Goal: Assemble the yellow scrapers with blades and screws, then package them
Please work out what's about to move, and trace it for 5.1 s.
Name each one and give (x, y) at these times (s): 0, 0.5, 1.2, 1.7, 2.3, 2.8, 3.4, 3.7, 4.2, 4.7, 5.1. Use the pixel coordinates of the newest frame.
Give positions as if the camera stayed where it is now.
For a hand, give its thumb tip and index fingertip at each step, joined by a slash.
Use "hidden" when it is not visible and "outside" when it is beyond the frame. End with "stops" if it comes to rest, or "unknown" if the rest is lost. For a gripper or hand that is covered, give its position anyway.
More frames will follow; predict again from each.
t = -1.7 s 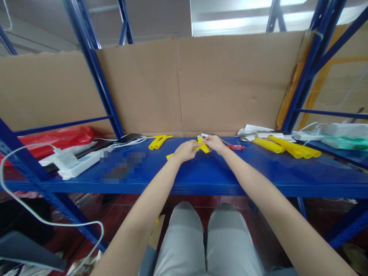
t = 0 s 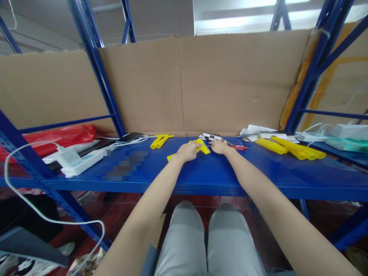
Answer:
right hand: (212, 145)/(207, 144) (215, 142)/(209, 141) (217, 144)/(211, 140) (215, 144)/(213, 145) (215, 144)/(214, 145) (207, 140)/(204, 142) (211, 143)/(202, 144) (212, 143)/(202, 145) (209, 137)/(208, 129) (203, 147)/(200, 141) (201, 146)/(200, 140)

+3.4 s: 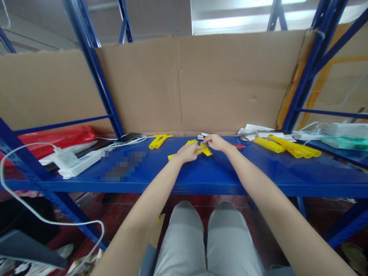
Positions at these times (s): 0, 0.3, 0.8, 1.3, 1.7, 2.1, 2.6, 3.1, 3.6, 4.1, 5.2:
left hand: (199, 152)/(206, 148) (200, 153)/(206, 148) (200, 152)/(205, 148) (198, 151)/(202, 142) (194, 151)/(200, 144) stops
right hand: (210, 143)/(200, 144) (211, 142)/(200, 145) (207, 136)/(206, 129) (202, 146)/(198, 141) (200, 145)/(198, 140) (221, 138)/(217, 133) (219, 143)/(214, 143) (217, 142)/(215, 145) (219, 143)/(216, 146) (219, 143)/(212, 140) (221, 142)/(216, 141)

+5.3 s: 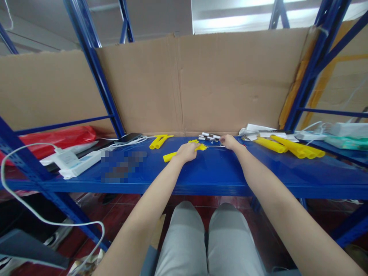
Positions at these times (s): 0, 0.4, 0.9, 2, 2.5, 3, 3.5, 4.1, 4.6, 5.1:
left hand: (194, 150)/(200, 144) (194, 150)/(200, 144) (194, 150)/(200, 144) (194, 150)/(200, 144) (198, 135)/(199, 132) (203, 148)/(205, 146) (204, 148)/(205, 145) stops
right hand: (223, 142)/(218, 141) (221, 143)/(217, 144) (222, 144)/(218, 146) (223, 146)/(219, 145) (218, 135)/(215, 137) (204, 141)/(207, 143) stops

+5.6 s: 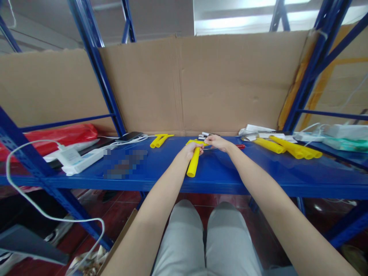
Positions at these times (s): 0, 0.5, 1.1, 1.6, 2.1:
right hand: (202, 143)/(206, 144) (204, 142)/(202, 136) (203, 141)/(199, 135) (205, 138)/(201, 134) (222, 145)/(224, 147)

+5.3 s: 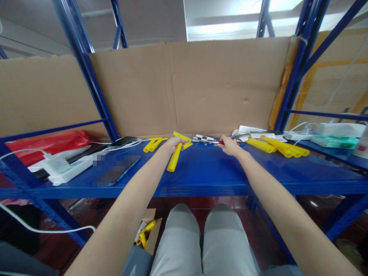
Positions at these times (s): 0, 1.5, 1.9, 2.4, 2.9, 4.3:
red-handled screwdriver: (219, 143) (214, 145) (213, 145) (211, 148) stops
right hand: (219, 144)/(219, 143) (214, 147)/(214, 145) (212, 148)/(213, 146) (210, 150)/(212, 148) stops

